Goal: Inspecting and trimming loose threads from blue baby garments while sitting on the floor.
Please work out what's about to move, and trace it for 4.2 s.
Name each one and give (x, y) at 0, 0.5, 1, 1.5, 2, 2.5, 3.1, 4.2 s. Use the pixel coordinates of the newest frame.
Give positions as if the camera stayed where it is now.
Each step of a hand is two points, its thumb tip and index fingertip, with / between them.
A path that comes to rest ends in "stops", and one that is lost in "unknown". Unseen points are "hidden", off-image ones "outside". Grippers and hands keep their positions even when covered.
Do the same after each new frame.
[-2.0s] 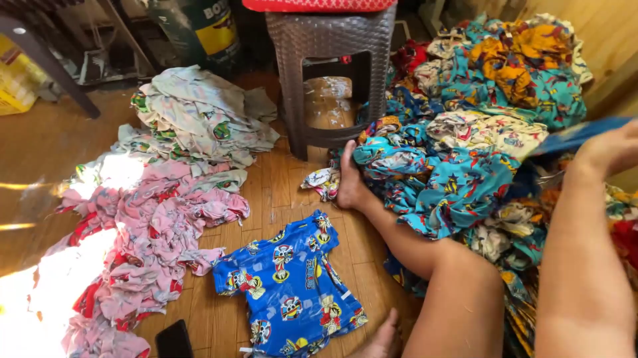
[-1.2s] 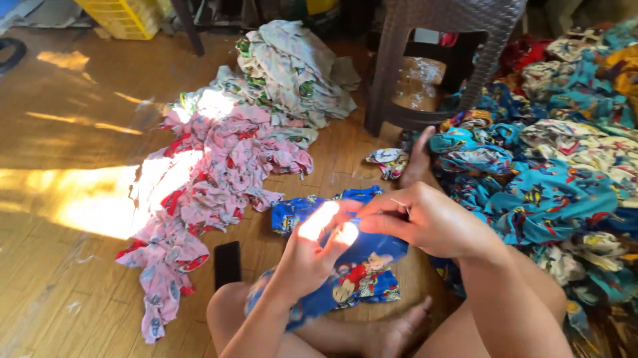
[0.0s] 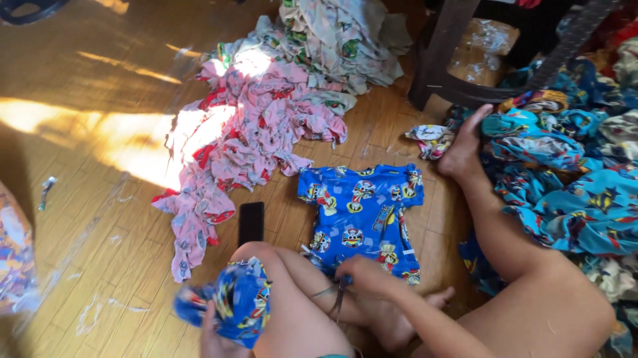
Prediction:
blue cartoon-print baby shirt: (231, 301) (240, 292) (323, 283) (282, 274) (304, 272) (308, 271) (317, 272) (317, 272)
small metal scissors: (340, 293) (343, 262) (380, 241) (390, 294) (401, 290) (412, 286) hidden (416, 309)
left hand: (215, 304)/(230, 285) (246, 283)/(248, 278) (314, 293)/(326, 279) (339, 261)/(308, 263) (353, 275)/(339, 268) (348, 264)/(338, 264) (358, 273)/(342, 271) (354, 274)/(340, 274)
right hand: (350, 277)/(342, 274) (339, 266)/(328, 259) (364, 244)/(356, 246) (380, 258)/(370, 260) (369, 275)/(365, 266) (406, 249)/(398, 248) (384, 262)/(377, 270) (388, 267)/(381, 254)

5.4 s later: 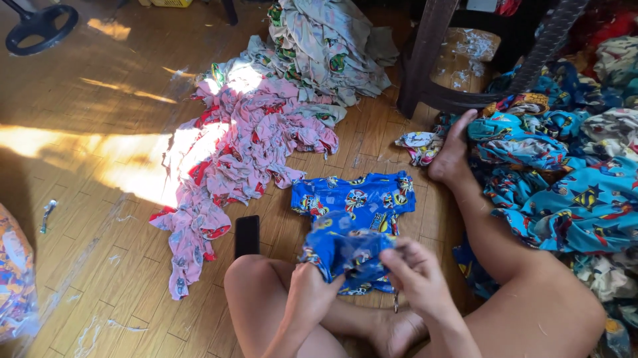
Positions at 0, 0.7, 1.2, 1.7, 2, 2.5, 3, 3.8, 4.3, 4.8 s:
blue cartoon-print baby shirt: (347, 254) (316, 259) (318, 261) (319, 260) (317, 260) (312, 263) (284, 311) (335, 158) (348, 226) (349, 222)
small metal scissors: (396, 298) hidden hidden (426, 285) (407, 303) hidden hidden (455, 132) (433, 202) (421, 237)
left hand: (344, 280)/(338, 266) (340, 265)/(331, 239) (347, 269)/(337, 249) (351, 271)/(341, 253) (343, 272)/(335, 252) (266, 255)/(265, 216) (223, 289)/(215, 219) (257, 159)/(254, 124) (317, 275)/(323, 255) (352, 239)/(351, 226)
right hand: (387, 257)/(385, 251) (386, 251)/(374, 249) (364, 274)/(365, 265) (367, 270)/(368, 264) (387, 257)/(378, 244) (380, 283)/(384, 276) (372, 304)/(366, 272) (430, 143)/(434, 132) (406, 276)/(399, 268) (424, 242)/(427, 245)

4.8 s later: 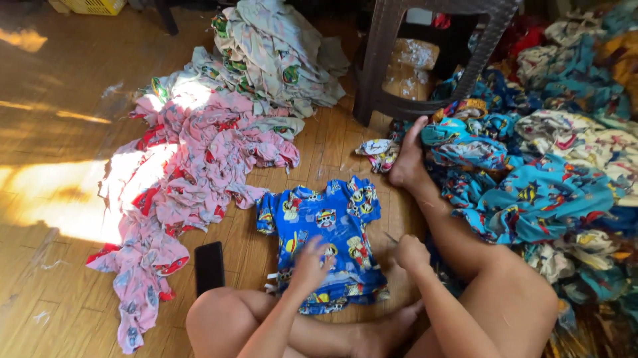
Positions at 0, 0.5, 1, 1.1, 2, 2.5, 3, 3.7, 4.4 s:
blue cartoon-print baby shirt: hidden hidden hidden hidden (380, 299) (360, 273) outside (352, 329) (323, 320)
small metal scissors: (395, 242) (365, 229) (400, 225) (440, 264) (443, 265) (445, 265) hidden hidden outside
left hand: (328, 255)/(325, 242) (260, 203)/(257, 206) (242, 216)/(240, 216) (245, 222)/(243, 221) (316, 298)/(316, 268) (285, 341)/(285, 315) (225, 325)/(229, 299) (333, 317)/(320, 308) (328, 322)/(328, 312)
right hand: (398, 246)/(401, 249) (359, 185)/(368, 175) (418, 107)/(410, 130) (395, 140)/(408, 118) (401, 298)/(406, 297) (436, 230)/(422, 215) (377, 331)/(367, 327) (363, 298)/(357, 289) (349, 315)/(344, 318)

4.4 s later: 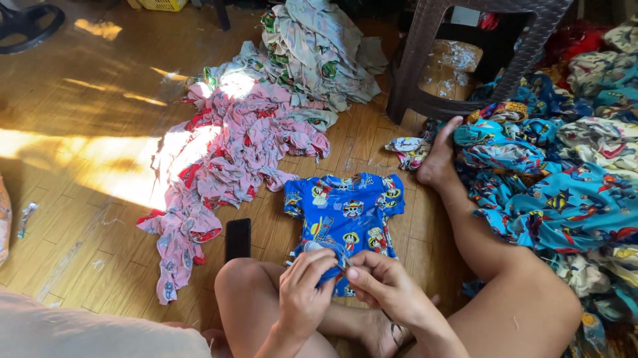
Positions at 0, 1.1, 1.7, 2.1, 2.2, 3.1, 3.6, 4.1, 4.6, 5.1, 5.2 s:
blue cartoon-print baby shirt: (329, 266) (339, 277) (341, 281) (345, 279) (343, 282) (319, 263) (324, 265) (343, 297) (336, 305) (340, 293) (336, 291)
small metal scissors: (395, 326) (396, 319) (373, 261) (385, 305) (381, 305) (406, 291) (423, 282) hidden hidden hidden hidden
left hand: (333, 273)/(334, 260) (343, 271)/(341, 260) (347, 280)/(343, 270) (326, 285)/(330, 270) (317, 291)/(320, 285) (334, 269)/(319, 252) (340, 271)/(324, 251) (285, 349)/(283, 347) (307, 293)/(301, 275) (302, 256)/(293, 263) (312, 255)/(300, 261)
right hand: (353, 272)/(349, 275) (362, 273)/(361, 276) (359, 281)/(360, 252) (369, 270)/(364, 256) (364, 262)/(358, 251) (353, 278)/(355, 270) (360, 272)/(359, 272) (430, 224)/(430, 224) (378, 292)/(379, 282) (360, 286)/(363, 272) (354, 291)/(354, 272)

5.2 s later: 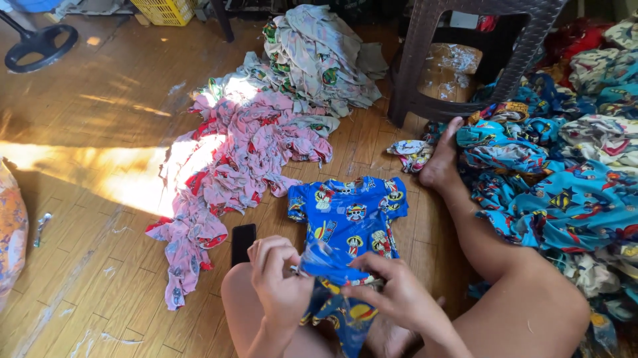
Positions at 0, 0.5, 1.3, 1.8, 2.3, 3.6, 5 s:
blue cartoon-print baby shirt: (337, 290) (354, 287) (327, 273) (327, 274) (281, 295) (242, 311) (288, 254)
small metal scissors: hidden hidden (398, 312) (398, 312) (382, 302) (360, 292) (308, 229)
left hand: (313, 255)/(301, 261) (327, 282)/(334, 269) (333, 268)/(326, 247) (333, 274)/(327, 253) (264, 280)/(237, 241) (193, 275)/(205, 248) (276, 233)/(275, 239)
right hand: (356, 291)/(355, 272) (379, 248)/(371, 250) (360, 274)/(357, 267) (357, 275)/(352, 271) (369, 248)/(365, 248) (318, 256)/(320, 266) (315, 273)/(300, 236)

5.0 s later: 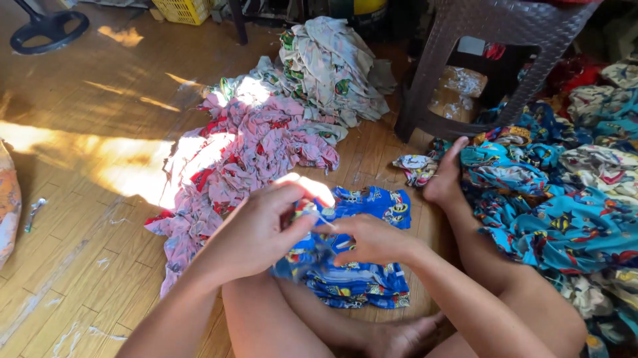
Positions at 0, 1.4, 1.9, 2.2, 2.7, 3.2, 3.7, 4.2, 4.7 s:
blue cartoon-print baby shirt: (311, 244) (353, 181) (348, 231) (345, 233) (344, 233) (345, 232) stops
small metal scissors: (327, 224) (457, 150) (423, 212) (410, 235) (401, 233) (402, 235) stops
left hand: (311, 218)/(309, 224) (273, 157)/(273, 153) (293, 240)/(294, 229) (293, 201)/(293, 198) (306, 194)/(304, 197) (313, 212)/(309, 210) (304, 196)/(303, 196) (300, 186)/(294, 189) (289, 190)/(274, 176)
right hand: (332, 266)/(318, 231) (449, 159)/(442, 147) (394, 271)/(389, 264) (435, 150)/(429, 160) (399, 184)/(400, 185) (393, 194)/(397, 196) (392, 191)/(397, 194) (396, 192)/(403, 190) (394, 192)/(399, 196)

